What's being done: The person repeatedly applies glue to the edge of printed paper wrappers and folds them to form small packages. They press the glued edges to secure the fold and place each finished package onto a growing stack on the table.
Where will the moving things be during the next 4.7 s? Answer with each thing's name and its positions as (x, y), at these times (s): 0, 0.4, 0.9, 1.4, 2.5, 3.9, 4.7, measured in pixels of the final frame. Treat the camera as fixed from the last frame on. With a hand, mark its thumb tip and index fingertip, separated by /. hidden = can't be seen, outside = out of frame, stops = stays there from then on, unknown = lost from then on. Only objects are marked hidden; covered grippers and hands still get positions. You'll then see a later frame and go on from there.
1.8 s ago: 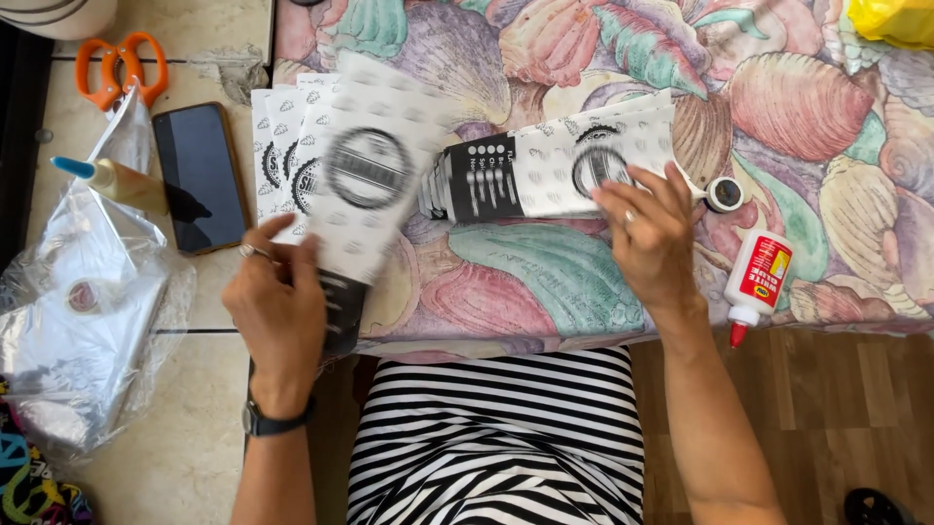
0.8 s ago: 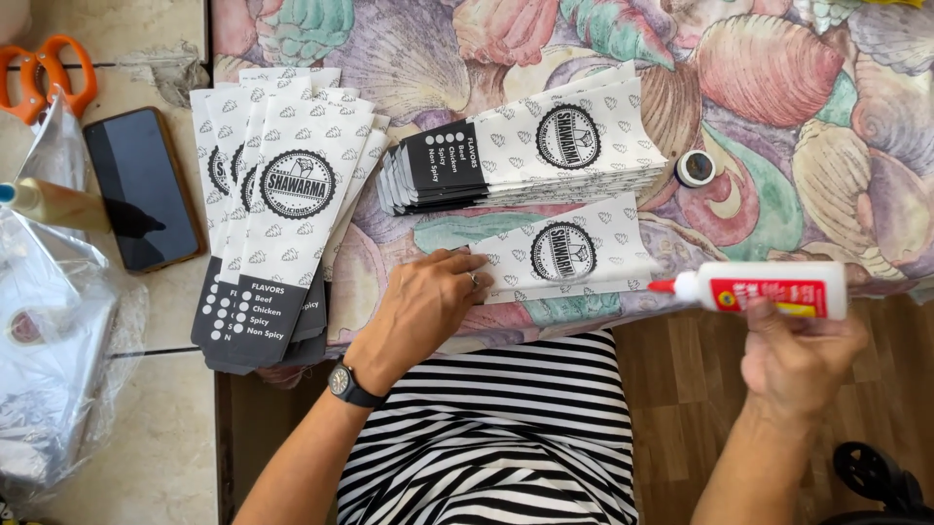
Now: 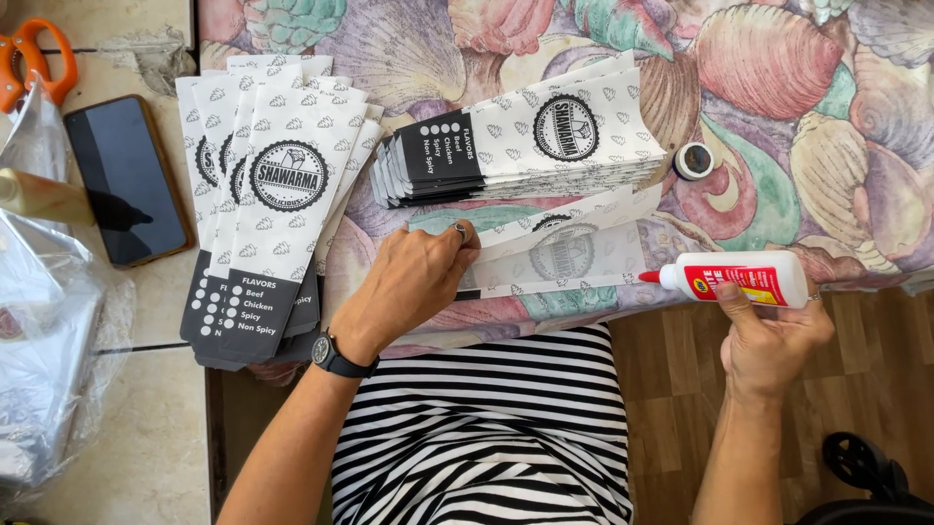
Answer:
white glue bottle: (734, 279) (618, 286) (488, 278) (730, 257) stops
printed shawarma wrapper: (525, 251) (536, 245) (530, 238) (526, 253) (528, 254) (520, 270) (271, 221)
printed shawarma wrapper: (522, 136) (522, 136) (522, 136) (522, 136) (522, 136) (522, 136) (526, 189)
left hand: (467, 245)/(455, 252) (472, 246)/(461, 248) (478, 241)/(469, 239) (484, 295)/(490, 288) (479, 304)/(493, 296) (515, 347)/(417, 249) (255, 228)/(214, 197)
right hand: (724, 281)/(766, 262) (604, 300)/(646, 275) (485, 292)/(508, 264) (751, 247)/(787, 219) (599, 320)/(618, 269) (561, 308)/(609, 214) (573, 218)/(560, 208)

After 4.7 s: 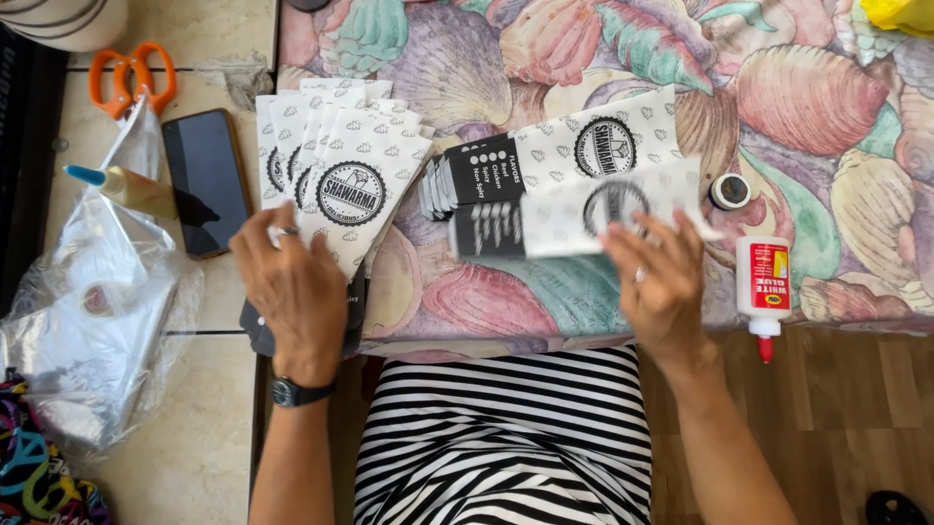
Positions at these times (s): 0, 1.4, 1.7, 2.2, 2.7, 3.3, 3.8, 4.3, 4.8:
white glue bottle: (765, 287) (740, 310) (771, 316) (587, 308) (663, 293) (771, 283) stops
printed shawarma wrapper: (575, 214) (567, 271) (565, 274) (570, 265) (559, 273) (565, 279) (560, 276) stops
left hand: (319, 235)/(288, 206) (507, 277)/(494, 283) (507, 275)/(494, 282) (517, 265)/(500, 268) (518, 291)/(509, 288) (513, 318)/(514, 318) (505, 317)/(514, 316) (507, 327)/(521, 320) (521, 301)/(500, 254)
right hand: (616, 245)/(604, 234) (725, 312)/(783, 301) (757, 313)/(821, 306) (570, 319)/(604, 306) (669, 300)/(697, 278) (642, 318)/(637, 318) (644, 309)/(637, 310) (588, 310)/(594, 244) (585, 317)/(590, 239)

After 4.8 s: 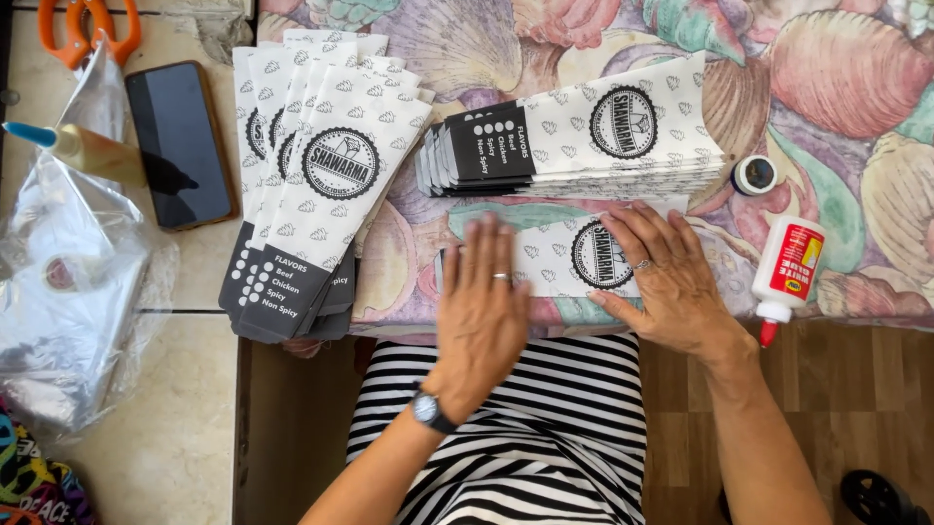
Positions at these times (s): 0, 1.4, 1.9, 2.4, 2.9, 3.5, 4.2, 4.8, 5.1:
white glue bottle: (787, 270) (787, 270) (779, 264) (815, 309) (759, 301) (688, 300) (721, 265) (778, 259) (778, 259)
printed shawarma wrapper: (563, 257) (349, 177) (336, 197) stops
printed shawarma wrapper: (576, 131) (576, 149) (562, 252) stops
left hand: (525, 281)/(504, 231) (294, 206)/(260, 182) (505, 289)/(518, 259) (517, 269)/(500, 289) (511, 250)/(480, 267) (513, 252)/(496, 257) (518, 287)/(505, 276) (519, 300)/(522, 294) (528, 307)/(530, 291)
right hand: (591, 299)/(601, 217) (611, 181)/(598, 172) (769, 269)/(833, 241) (804, 314)/(837, 308) (748, 302)/(803, 280) (671, 306)/(726, 296) (724, 261)/(782, 243) (610, 306)/(608, 298) (666, 286)/(665, 279)

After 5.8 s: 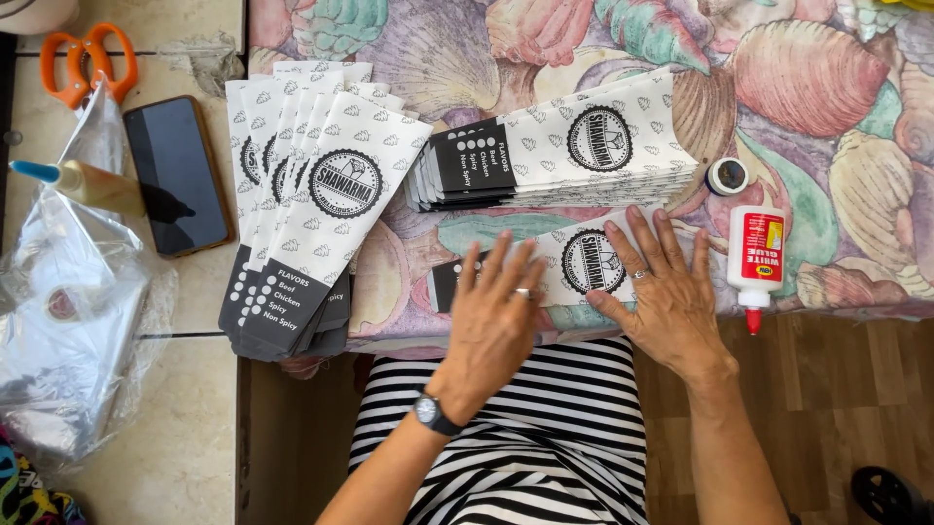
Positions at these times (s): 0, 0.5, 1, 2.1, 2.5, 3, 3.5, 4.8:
white glue bottle: (756, 258) (756, 258) (756, 258) (802, 305) (695, 296) (748, 300) (548, 295) (771, 264)
printed shawarma wrapper: (555, 268) (554, 270) (414, 226) (300, 217) stops
printed shawarma wrapper: (555, 147) (555, 147) (566, 136) (550, 261) (549, 255) (550, 258) (560, 249) (555, 266)
left hand: (542, 293)/(545, 271) (538, 331)/(449, 248) (342, 253)/(336, 249) (494, 260)/(490, 281) (497, 255)/(482, 272) (499, 254)/(483, 266) (503, 245)/(496, 250) (510, 298)/(522, 281)
right hand: (588, 298)/(606, 224) (584, 303)/(619, 215) (589, 185)/(584, 141) (791, 311)/(820, 303) (682, 300)/(714, 287) (735, 303)/(784, 280) (530, 309)/(559, 292) (614, 328)/(652, 259)

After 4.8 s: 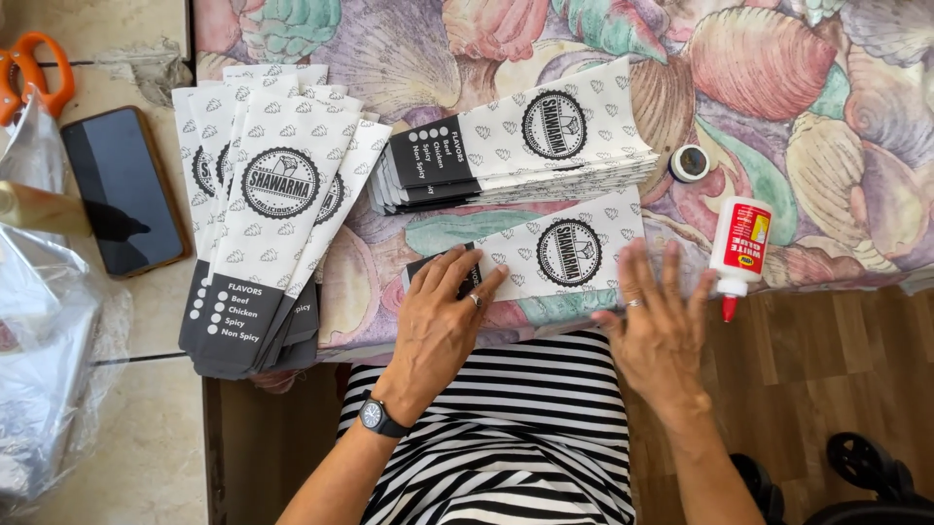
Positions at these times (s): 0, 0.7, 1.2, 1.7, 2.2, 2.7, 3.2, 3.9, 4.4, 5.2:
white glue bottle: (740, 248) (740, 248) (740, 248) (740, 248) (723, 228) (763, 261) (673, 279) (591, 282) (538, 271) (722, 233)
printed shawarma wrapper: (530, 258) (520, 272) (504, 298) (274, 210) stops
printed shawarma wrapper: (512, 137) (512, 137) (512, 137) (510, 141) (503, 237) (513, 247) stops
left hand: (488, 293)/(498, 276) (462, 316)/(475, 270) (461, 343)/(485, 302) (226, 237)/(187, 207) (468, 279)/(477, 253) (467, 258)/(461, 266) (466, 252)/(447, 264) (471, 252)/(460, 254) (478, 258)/(473, 255) (479, 291)/(482, 289)
right hand: (591, 316)/(624, 246) (559, 293)/(599, 217) (596, 271)/(624, 210) (556, 175)/(548, 162) (717, 227)/(742, 210) (755, 275)/(806, 231) (660, 283)/(704, 264) (571, 298)/(622, 267) (530, 281)/(562, 261) (596, 273)/(594, 275)

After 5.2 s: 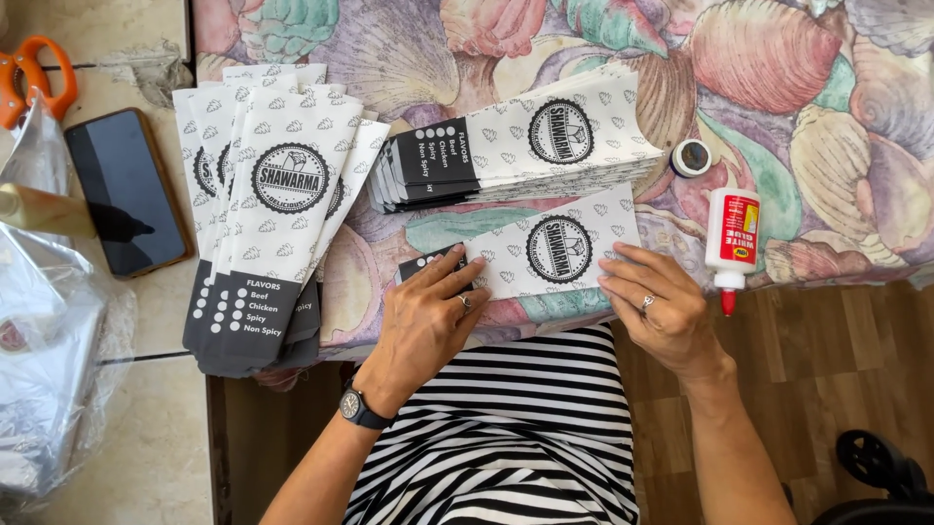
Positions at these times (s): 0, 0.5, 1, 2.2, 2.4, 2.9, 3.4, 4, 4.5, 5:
white glue bottle: (733, 239) (733, 239) (733, 239) (733, 239) (733, 239) (733, 239) (733, 239) (733, 239) (758, 242) (639, 279)
printed shawarma wrapper: (521, 255) (522, 254) (520, 256) (514, 258) (513, 260) (506, 265) (510, 302) (254, 223) stops
printed shawarma wrapper: (517, 140) (517, 140) (517, 140) (517, 140) (517, 140) (517, 140) (517, 140) (512, 255) stops
left hand: (482, 300)/(485, 298) (482, 296)/(486, 300) (478, 300)/(487, 304) (511, 280)/(496, 233) (471, 298)/(414, 251) (464, 307)/(401, 256) (482, 344)/(506, 298) (255, 230)/(252, 213) (474, 287)/(483, 271) (463, 255)/(452, 270)
right hand: (601, 281)/(598, 283) (602, 278)/(598, 280) (601, 278)/(599, 282) (536, 294)/(537, 211) (541, 299)/(544, 211) (545, 356)/(565, 276) (603, 201)/(602, 153) (581, 283)/(576, 279) (749, 248)/(774, 229) (628, 287)/(658, 278)

